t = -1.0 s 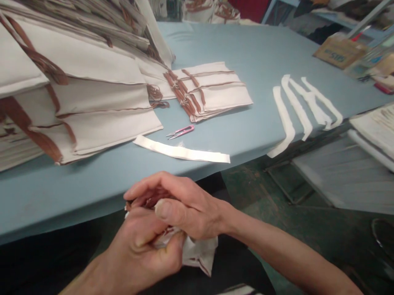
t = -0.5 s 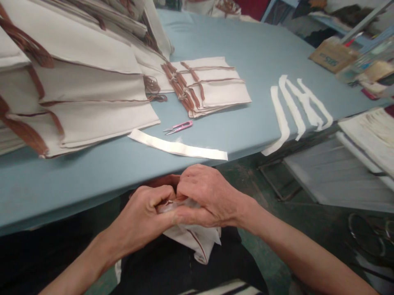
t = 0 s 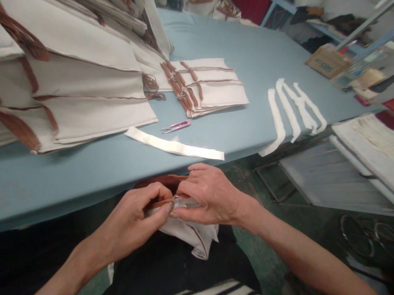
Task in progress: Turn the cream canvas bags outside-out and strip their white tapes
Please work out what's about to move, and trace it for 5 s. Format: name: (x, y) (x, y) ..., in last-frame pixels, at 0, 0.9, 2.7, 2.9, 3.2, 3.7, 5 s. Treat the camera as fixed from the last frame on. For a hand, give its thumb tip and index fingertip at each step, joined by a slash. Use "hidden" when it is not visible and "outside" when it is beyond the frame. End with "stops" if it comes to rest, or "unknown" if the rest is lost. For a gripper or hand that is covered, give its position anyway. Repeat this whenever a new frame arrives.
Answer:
cream canvas bag with brown lining: (185, 227) (193, 221) (204, 223) (202, 231) (212, 229) (215, 233) (207, 244)
left hand: (167, 201)/(164, 214) (171, 207)/(186, 201) unknown
right hand: (166, 213)/(185, 201) (183, 208)/(194, 210) (185, 224)/(201, 243) (187, 211)/(202, 227) (195, 198)/(206, 209) (197, 203)/(214, 213) (239, 215)/(222, 229)

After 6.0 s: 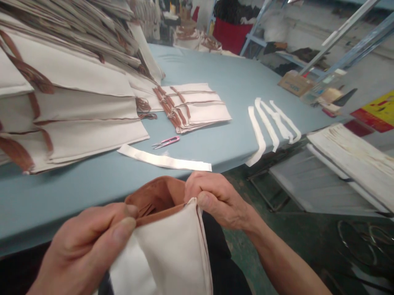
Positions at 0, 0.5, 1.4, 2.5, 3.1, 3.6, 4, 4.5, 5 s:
cream canvas bag with brown lining: (169, 242) (174, 240) (176, 240) (187, 240) (184, 249) (181, 258) stops
left hand: (129, 224)/(116, 256) (155, 200)/(166, 209) (185, 203)/(165, 222) (177, 180)/(165, 200) (182, 213)/(175, 236) (183, 222)/(158, 245) (178, 214)/(159, 236) (176, 219)/(160, 239) (180, 217)/(157, 240)
right hand: (195, 198)/(199, 212) (185, 187)/(197, 201) (174, 191)/(183, 201) (165, 165)/(189, 180) (164, 225)/(188, 212) (165, 225)/(183, 222) (167, 210)/(183, 218) (160, 217)/(182, 219) (165, 223)/(186, 224)

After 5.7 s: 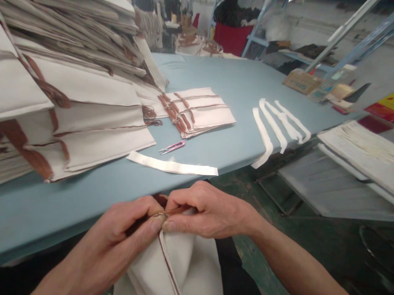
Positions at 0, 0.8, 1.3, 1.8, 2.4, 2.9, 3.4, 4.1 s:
cream canvas bag with brown lining: (174, 260) (165, 264) (169, 258) (177, 250) (180, 251) (180, 248) (184, 249) (171, 249)
right hand: (158, 233)/(178, 226) (153, 242)/(174, 232) (167, 220)/(177, 223) (174, 214)/(180, 224) (172, 219)/(180, 224) (173, 198)/(189, 215) (179, 195)/(196, 213) (169, 223)/(196, 229)

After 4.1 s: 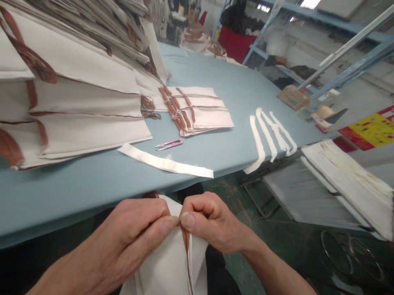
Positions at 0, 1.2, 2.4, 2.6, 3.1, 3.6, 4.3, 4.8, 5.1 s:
cream canvas bag with brown lining: (169, 258) (186, 248) (178, 251) (175, 254) (170, 259) (177, 256) (182, 254) (179, 259) (182, 261)
left hand: (170, 215)/(153, 244) (180, 190)/(155, 218) (180, 198)/(164, 229) (180, 203)/(168, 236) (179, 202)/(160, 238) (178, 196)/(173, 227) (175, 193)/(183, 231) (179, 206)/(164, 242) (175, 206)/(178, 233)
right hand: (171, 230)/(195, 236) (178, 203)/(191, 213) (166, 226)/(170, 204) (165, 232)/(171, 209) (169, 240)/(169, 212) (163, 238)/(173, 208) (171, 250)/(176, 213) (169, 244)/(176, 217) (164, 247)/(175, 218)

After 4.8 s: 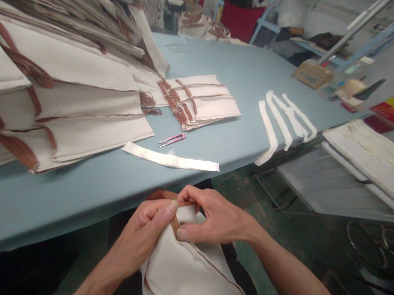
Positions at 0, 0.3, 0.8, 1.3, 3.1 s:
cream canvas bag with brown lining: (183, 254) (186, 257) (189, 260) (193, 262) (192, 243)
left hand: (179, 203)/(168, 237) (176, 203)/(181, 228) (171, 204)/(180, 223) (179, 203)/(171, 243) (178, 242)/(183, 243)
right hand: (173, 239)/(180, 212) (168, 242)/(179, 214) (159, 248)/(175, 217) (167, 247)/(177, 217) (201, 221)/(208, 240)

